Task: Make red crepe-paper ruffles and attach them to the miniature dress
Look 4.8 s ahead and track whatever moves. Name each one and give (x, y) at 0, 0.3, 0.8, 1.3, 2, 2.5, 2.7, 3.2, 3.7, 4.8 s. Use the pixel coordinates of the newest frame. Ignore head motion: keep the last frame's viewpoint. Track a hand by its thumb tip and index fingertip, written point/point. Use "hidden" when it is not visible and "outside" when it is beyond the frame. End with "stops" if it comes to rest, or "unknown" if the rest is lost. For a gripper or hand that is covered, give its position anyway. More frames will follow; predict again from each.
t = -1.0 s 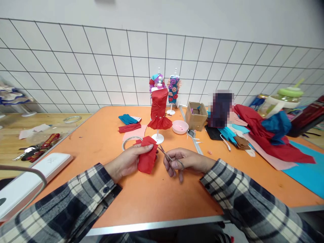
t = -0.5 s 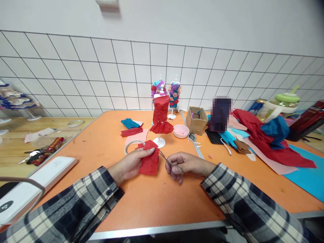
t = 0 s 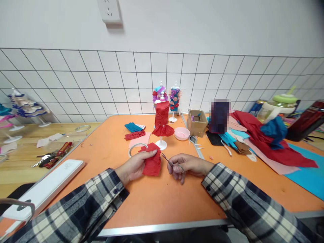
red crepe-paper piece: (152, 163) (152, 163) (154, 164) (153, 168) (153, 167) (151, 169) (151, 170) (154, 168) stops
left hand: (155, 152)/(158, 153) (156, 152)/(158, 153) (160, 156)/(161, 153) (160, 160)/(162, 159) (159, 159)/(160, 158) (160, 162)/(160, 165) (162, 163)/(160, 167) (160, 160)/(159, 162) (162, 163)/(161, 166) (161, 162)/(160, 166)
right hand: (174, 172)/(170, 174) (173, 170)/(170, 172) (173, 170)/(169, 172) (174, 172)/(171, 175) (171, 175)/(169, 177) (172, 175)/(167, 180) (174, 175)/(167, 182) (175, 175)/(166, 180) stops

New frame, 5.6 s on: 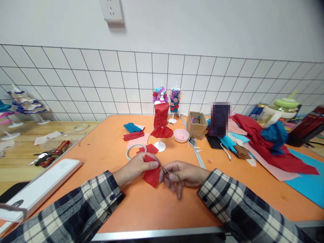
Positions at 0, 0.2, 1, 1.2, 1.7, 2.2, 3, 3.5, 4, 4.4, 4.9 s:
red crepe-paper piece: (152, 173) (150, 176) (149, 180) (151, 175) (151, 171) (150, 171) (150, 174) (150, 179) (149, 180) (150, 178) (154, 179)
left hand: (160, 165)/(157, 170) (160, 167)/(157, 170) (161, 169)/(157, 171) (158, 166)/(162, 162) (158, 162)/(158, 164) (158, 159)/(158, 162) (159, 164)/(157, 164) (159, 170)/(157, 168) (159, 170)/(155, 170) (159, 168)/(155, 169) (155, 162)/(159, 160)
right hand: (170, 179)/(163, 182) (171, 181)/(166, 184) (170, 182)/(162, 188) (169, 181)/(163, 185) (171, 180)/(162, 184) (174, 175)/(165, 183) (174, 179)/(164, 187) (174, 179)/(165, 189) (173, 182)/(166, 190) (171, 180)/(165, 187) (171, 175)/(163, 180)

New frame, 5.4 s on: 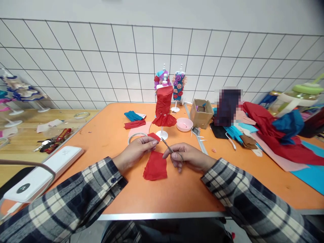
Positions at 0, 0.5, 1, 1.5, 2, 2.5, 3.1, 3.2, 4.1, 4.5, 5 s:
small metal scissors: (171, 150) (165, 147) (171, 138) (172, 140) (173, 139) (175, 140) (174, 156) (175, 155) (172, 158) stops
red crepe-paper piece: (155, 167) (155, 167) (161, 157) (160, 160) (160, 158) (159, 160) (154, 154) (152, 155) (154, 158) (156, 160) (156, 161)
left hand: (158, 142)/(157, 144) (159, 140)/(156, 141) (164, 144)/(160, 137) (166, 148)/(165, 149) (165, 145)/(164, 148) (165, 149)/(165, 148) (158, 143)/(158, 145) (158, 143)/(160, 146) (161, 149)/(162, 151) (162, 153)/(164, 153) (162, 152)/(163, 149)
right hand: (170, 156)/(163, 158) (165, 155)/(163, 150) (169, 145)/(168, 138) (167, 143)/(167, 139) (167, 143)/(168, 142) (166, 144)/(169, 142) (176, 164)/(174, 170) (177, 164)/(174, 171) (174, 167)/(170, 173) (174, 168)/(169, 173) (170, 169)/(164, 172)

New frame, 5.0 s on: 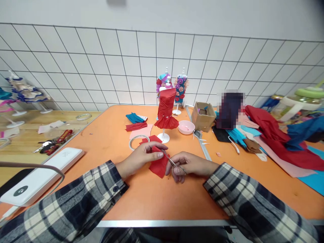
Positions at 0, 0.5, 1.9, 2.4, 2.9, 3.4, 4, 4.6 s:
left hand: (165, 155)/(166, 152) (168, 159)/(163, 161) (167, 155)/(165, 158) (163, 152)/(166, 151) (165, 155)/(166, 158) stops
right hand: (173, 173)/(166, 176) (175, 173)/(172, 179) (174, 170)/(173, 175) (171, 169)/(169, 172) (173, 171)/(170, 175) (173, 170)/(169, 174) (172, 174)/(169, 177) (171, 172)/(168, 177)

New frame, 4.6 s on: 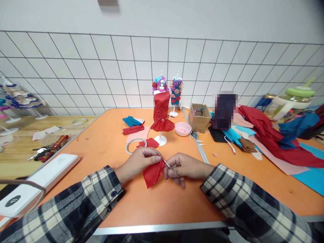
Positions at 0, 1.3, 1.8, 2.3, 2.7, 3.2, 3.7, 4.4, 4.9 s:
small metal scissors: (168, 165) (168, 168) (176, 150) (180, 163) stops
red crepe-paper piece: (153, 172) (153, 174) (151, 161) (152, 163) (154, 167) (161, 157) (158, 170) (145, 156) (147, 153)
white tape roll: (136, 145) (136, 145) (136, 145) (136, 145) (136, 145) (136, 145) (135, 147) (140, 148) (139, 152)
left hand: (163, 159)/(161, 163) (165, 163)/(162, 166) (159, 147)/(157, 149) (157, 151)/(159, 150) (160, 152)/(161, 147) (161, 161)/(162, 148) (139, 161)/(139, 153) (135, 152)/(138, 151) (135, 158)/(138, 158)
right hand: (167, 175)/(165, 180) (168, 172)/(165, 181) (174, 159)/(178, 156) (173, 159)/(171, 149) (162, 159)/(160, 150) (168, 146)/(168, 146) (153, 155)/(155, 153) (152, 146)/(152, 147) (153, 145)/(151, 142)

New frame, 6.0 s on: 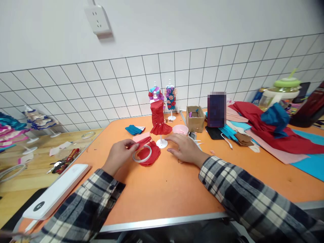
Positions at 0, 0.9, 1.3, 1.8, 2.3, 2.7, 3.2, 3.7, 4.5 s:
folded red crepe-paper strip: (143, 142) (152, 156) (150, 155) (149, 144) (152, 144) (154, 145) (155, 144) (154, 144) (160, 149)
left hand: (137, 143)/(134, 146) (146, 161)/(145, 164) (145, 157)/(146, 153) (145, 151)/(146, 139) (143, 145)/(148, 140) (150, 145)/(149, 144) (151, 146)/(153, 145) (149, 144)/(151, 146) (160, 151)/(159, 155)
right hand: (169, 151)/(165, 141) (157, 158)/(150, 154) (160, 154)/(156, 153) (157, 149)/(161, 148) (158, 149)/(158, 148) (161, 149)/(160, 149) (161, 150)/(160, 150) (160, 149)/(159, 149) (163, 149)/(163, 150)

